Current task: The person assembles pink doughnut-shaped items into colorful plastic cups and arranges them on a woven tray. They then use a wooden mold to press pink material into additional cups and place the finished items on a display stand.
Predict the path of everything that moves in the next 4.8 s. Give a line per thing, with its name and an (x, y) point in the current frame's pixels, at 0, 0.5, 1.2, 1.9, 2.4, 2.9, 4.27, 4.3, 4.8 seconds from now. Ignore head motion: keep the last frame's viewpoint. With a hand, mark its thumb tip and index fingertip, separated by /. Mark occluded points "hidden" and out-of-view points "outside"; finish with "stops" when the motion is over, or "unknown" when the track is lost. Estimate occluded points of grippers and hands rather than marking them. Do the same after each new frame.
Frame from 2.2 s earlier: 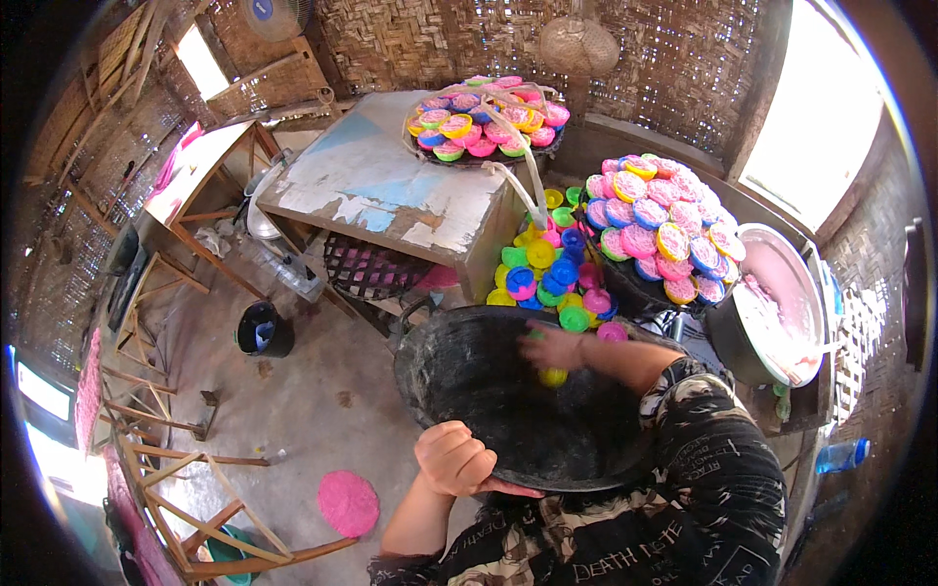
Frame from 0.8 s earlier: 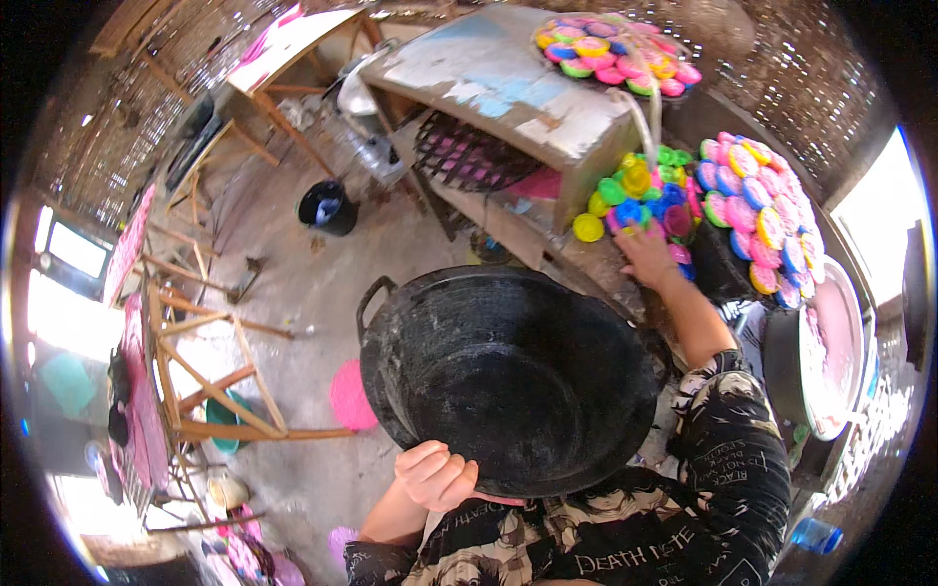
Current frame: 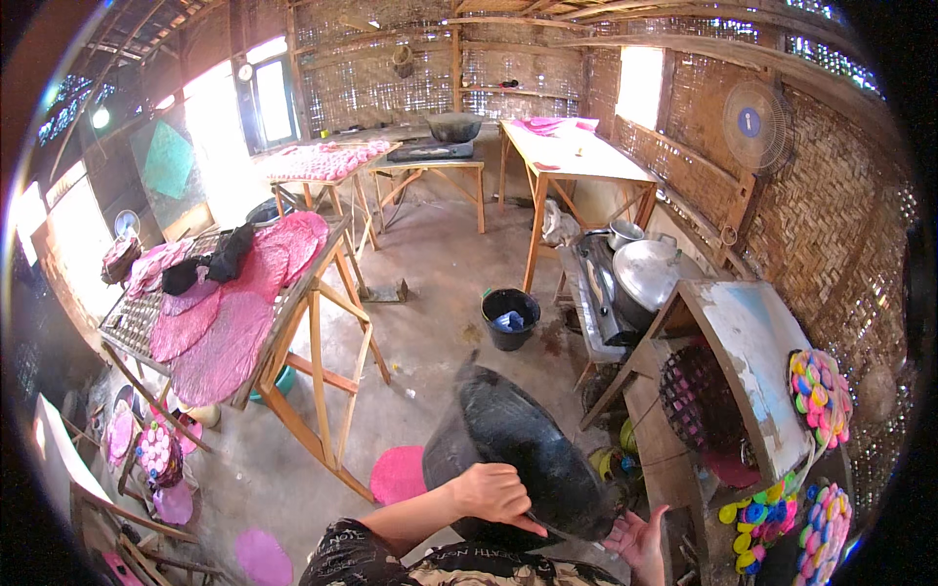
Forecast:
empty black basin with handles: (513, 457) (509, 359) (493, 280) (481, 192) (442, 126) (402, 110) (403, 134) (403, 134) hidden
left hand: (544, 526)/(502, 507) (542, 398)/(512, 376) (383, 197)/(389, 178) (425, 133)/(424, 120) (394, 126)/(393, 115) (401, 112)/(399, 103) (414, 135)/(410, 130) (416, 140)/(412, 135) (429, 193)/(431, 189)
right hand: (661, 506)/(628, 517) (593, 416)/(578, 428) (548, 321)/(544, 319) (523, 211)/(522, 209) (474, 145)/(474, 144) (424, 121)/(424, 120) (404, 218)/(401, 220) (403, 223)/(398, 225) (362, 234)/(358, 235)

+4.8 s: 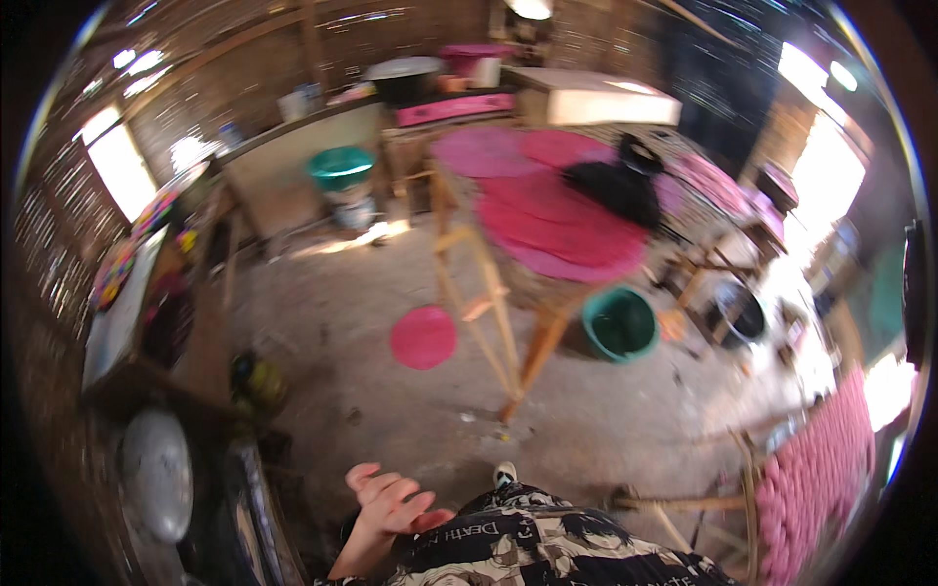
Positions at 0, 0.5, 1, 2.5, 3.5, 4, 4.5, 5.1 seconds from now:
blue plastic cup: hidden hidden hidden (189, 251) (172, 175) (148, 172) (156, 203) (154, 197)
yellow plastic cup: hidden hidden hidden hidden hidden (151, 159) (145, 191) (142, 190)
pink plastic cup: hidden hidden hidden (185, 255) (163, 174) (141, 172) (135, 199) (133, 201)
left hand: (450, 509)/(431, 497) (423, 479)/(422, 473) (336, 399)/(334, 399) (197, 247)/(185, 252) (175, 174)/(168, 167) (153, 175)/(142, 173) (144, 198)/(138, 201) (141, 202)/(136, 202)
right hand: (664, 516)/(672, 513) (485, 360)/(485, 353) (393, 323)/(397, 322) (322, 214)/(327, 215) (177, 162)/(166, 159) (153, 164)/(146, 162) (161, 194)/(159, 195) (151, 188)/(146, 191)

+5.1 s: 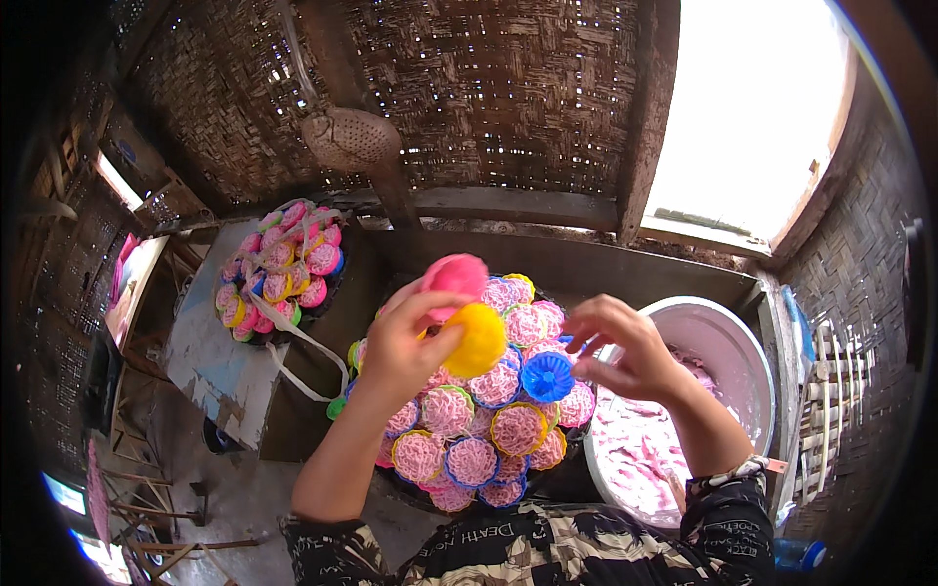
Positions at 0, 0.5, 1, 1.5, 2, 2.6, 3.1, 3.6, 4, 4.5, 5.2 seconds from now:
yellow plastic cup: (473, 340) (528, 316) (522, 331) stops
pink plastic cup: (456, 283) (470, 257) (500, 285) (500, 295) stops
wooden press mold with metal tube: hidden hidden hidden hidden hidden hidden (567, 533) (669, 530) (705, 569) (672, 577) (457, 579)
wooden press plunger: hidden hidden hidden hidden hidden hidden (579, 529) (688, 554) outside outside (699, 579)
left hand: (457, 328)/(462, 300) (454, 256)/(458, 237) (485, 273)/(483, 260) (489, 284)/(485, 272) (472, 281)/(466, 256) (314, 478)/(306, 452) (361, 521)/(354, 492) outside/(590, 552) (666, 554)/(657, 551) (625, 580)/(617, 574) outside/(557, 549)
right hand: (570, 368)/(568, 329) (545, 299)/(538, 289) (536, 314)/(537, 305) (556, 300)/(560, 297) (590, 328)/(593, 320) (567, 510)/(564, 480) (601, 556)/(613, 522) outside outside/(781, 548) outside (697, 481)/(711, 455)

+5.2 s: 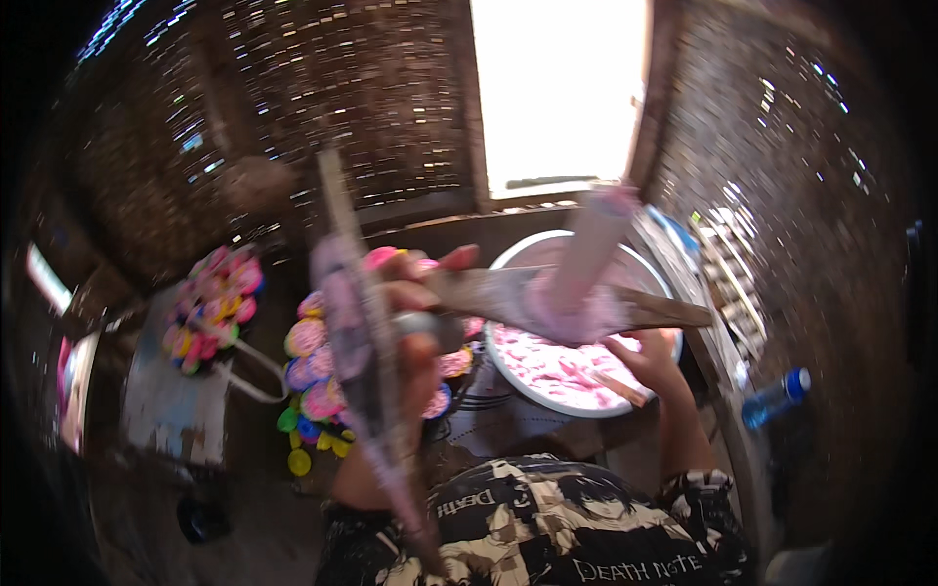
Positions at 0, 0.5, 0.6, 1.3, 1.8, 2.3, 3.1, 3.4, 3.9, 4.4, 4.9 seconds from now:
wooden press mold with metal tube: (363, 344) (329, 364) (309, 365) (297, 386) (384, 352) (521, 325) (506, 307) (520, 310) (506, 281) (513, 278) (363, 269)
wooden press plunger: (564, 303) (505, 338) (484, 342) (455, 355) (474, 372) (553, 364) (543, 339) (556, 339) (548, 339) (553, 354) (494, 343)
flat wooden spatula: (621, 390) (666, 333) (674, 327) (640, 305) (610, 287) (628, 289) (645, 274) (653, 266) (589, 246) (596, 276) (624, 326)
left hand: (414, 352)/(426, 306) (389, 380)/(377, 329) (375, 389)/(360, 340) (362, 411)/(338, 358) (429, 375)/(416, 343) (532, 340)/(523, 301) (512, 325)/(503, 295) (528, 327)/(515, 296) (508, 290)/(507, 256) (518, 304)/(513, 272) (423, 286)/(417, 264)
right hand: (610, 354)/(614, 333) (629, 369)/(632, 365) (650, 357)/(651, 361) (598, 354)/(602, 356) (632, 313)/(621, 312) (653, 299)/(644, 278) (654, 291)/(671, 270) (586, 305)/(602, 288) (631, 279)/(635, 261) (615, 291)/(617, 280) (629, 338)/(637, 317)

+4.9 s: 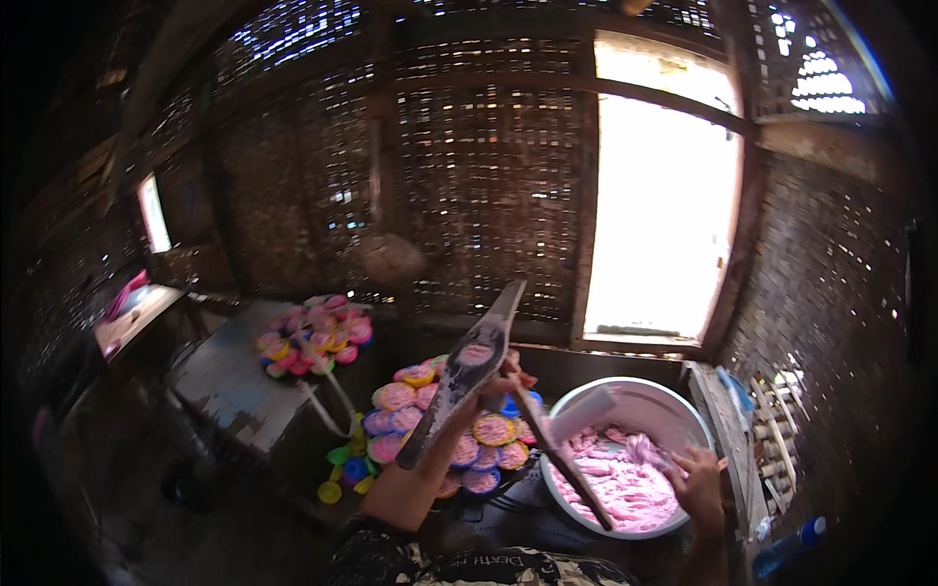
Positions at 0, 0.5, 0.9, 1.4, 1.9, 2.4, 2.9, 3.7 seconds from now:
wooden press mold with metal tube: (473, 359) (493, 428) (514, 430) (487, 439) (284, 487) (275, 495) (280, 500) (280, 509)
wooden press plunger: (553, 444) (618, 432) (583, 416) (529, 422) (242, 491) (234, 495) (237, 494) (242, 505)
flat wooden spatula: (663, 463) hidden hidden hidden hidden hidden (635, 507) (635, 507)
black basin piled with filled cups: (447, 428) (447, 428) (447, 428) (447, 428) (457, 431) (460, 437) stops
left hand: (514, 386)/(515, 369) (520, 457)/(535, 395) (523, 451)/(515, 418) (503, 460)/(493, 429) (301, 461)/(296, 465) (290, 479)/(315, 491) (301, 505)/(319, 500) (300, 488)/(294, 511)
right hand: (664, 473)/(676, 457) (660, 437)/(596, 430) (558, 482)/(589, 385) (521, 500)/(525, 396) (557, 409)/(551, 417) (550, 427)/(545, 427) (532, 489)/(531, 485) (551, 448)/(548, 456)

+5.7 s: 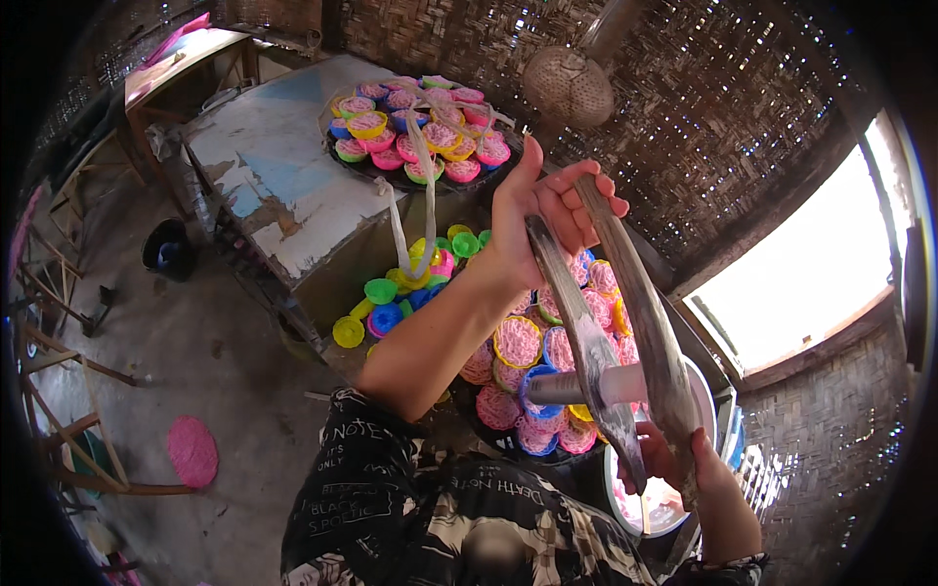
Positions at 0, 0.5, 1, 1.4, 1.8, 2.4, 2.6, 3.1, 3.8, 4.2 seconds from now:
wooden press mold with metal tube: (595, 374) (606, 382) (601, 393) (612, 358) (677, 387) (627, 371) (638, 369) (630, 369) (620, 363) (699, 371)
wooden press plunger: (663, 374) (663, 382) (649, 393) (659, 365) (725, 389) (665, 375) (671, 371) (660, 370) (645, 370) (719, 377)
left hand: (515, 142)/(586, 167) (517, 152)/(580, 182) (514, 160)/(576, 197) (517, 101)/(593, 139) (615, 92)/(720, 139) (554, 157)/(614, 172) (563, 161)/(617, 181) (554, 156)/(606, 183) (563, 128)/(636, 161) (695, 366)/(693, 345)
right hand: (710, 429)/(629, 436) (701, 446)/(643, 440) (684, 462)/(633, 454) (687, 443)/(641, 423) (739, 438)/(671, 441) (690, 416)/(656, 444) (695, 412)/(672, 443) (685, 416)/(663, 447) (678, 430)/(647, 447) (690, 431)/(697, 415)

